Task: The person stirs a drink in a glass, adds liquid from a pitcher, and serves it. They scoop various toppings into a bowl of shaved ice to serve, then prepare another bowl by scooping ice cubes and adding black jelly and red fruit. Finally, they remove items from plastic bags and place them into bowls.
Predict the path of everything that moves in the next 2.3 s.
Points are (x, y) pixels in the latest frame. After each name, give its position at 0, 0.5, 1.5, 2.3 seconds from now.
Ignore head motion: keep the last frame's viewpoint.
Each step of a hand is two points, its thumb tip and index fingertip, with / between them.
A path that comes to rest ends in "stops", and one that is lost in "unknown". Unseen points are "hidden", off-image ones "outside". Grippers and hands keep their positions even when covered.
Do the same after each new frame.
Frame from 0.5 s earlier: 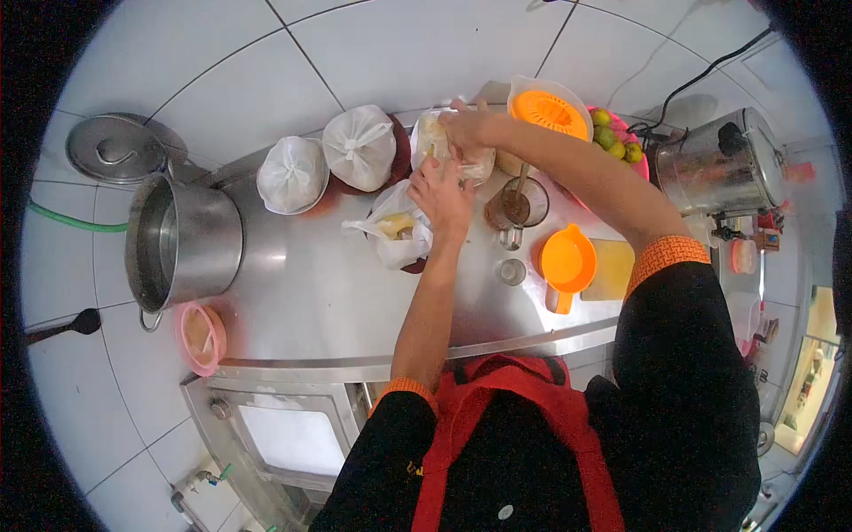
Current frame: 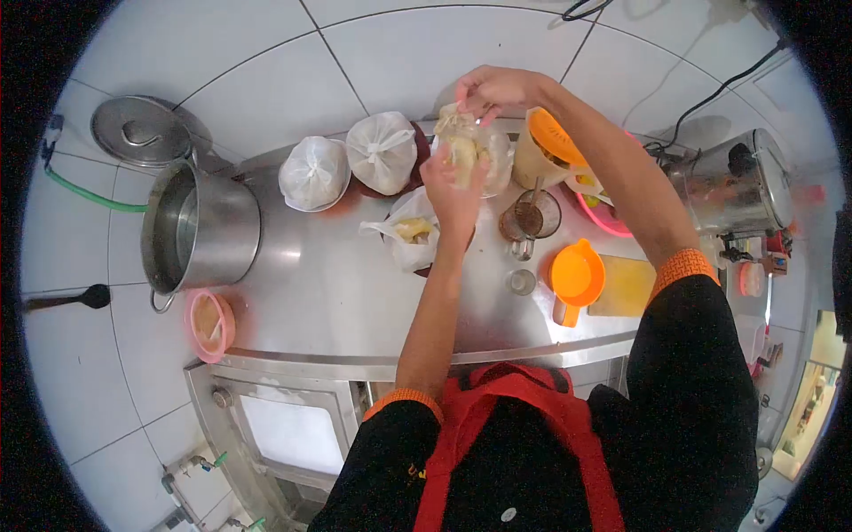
small clear plastic bag of yellowish food: (459, 141) (413, 163) (389, 205) (444, 301)
left hand: (477, 160)/(459, 146) (422, 162)/(419, 148) (388, 197)/(388, 184) (425, 288)/(420, 274)
right hand: (469, 113)/(462, 111) (428, 161)/(417, 139) (406, 195)/(395, 184) (474, 304)/(468, 275)

